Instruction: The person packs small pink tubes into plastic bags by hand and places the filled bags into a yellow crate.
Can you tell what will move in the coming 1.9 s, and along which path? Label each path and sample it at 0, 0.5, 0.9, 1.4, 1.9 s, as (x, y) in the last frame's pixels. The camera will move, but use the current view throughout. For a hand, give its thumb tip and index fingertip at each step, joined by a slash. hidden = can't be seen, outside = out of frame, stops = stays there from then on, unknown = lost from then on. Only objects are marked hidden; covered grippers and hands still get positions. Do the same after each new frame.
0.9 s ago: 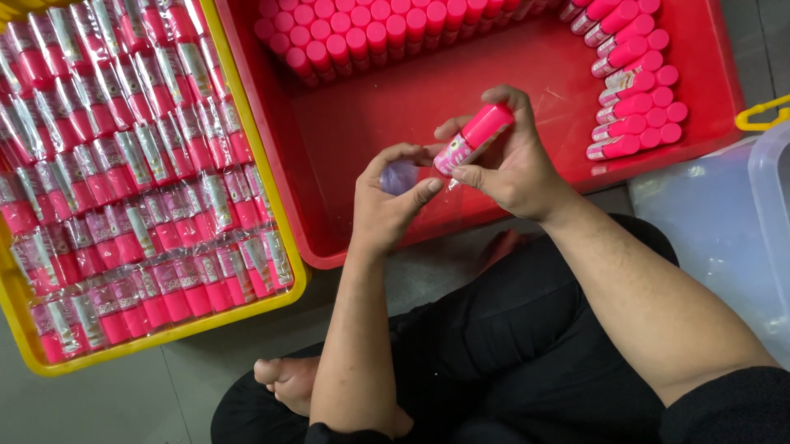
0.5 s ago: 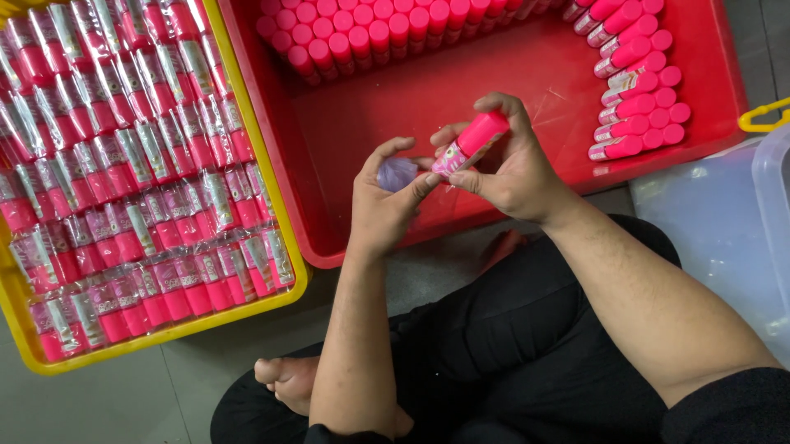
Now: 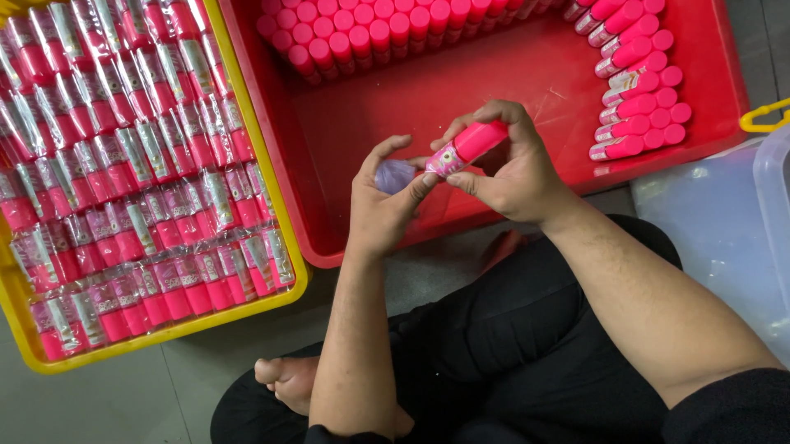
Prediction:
pink tube with printed label: (465, 148) (459, 152) (454, 158) (462, 134) (439, 145)
right hand: (447, 179)/(478, 116) (440, 175)/(466, 128) (441, 178)/(460, 131) (455, 160)/(481, 89) (461, 133)/(457, 106)

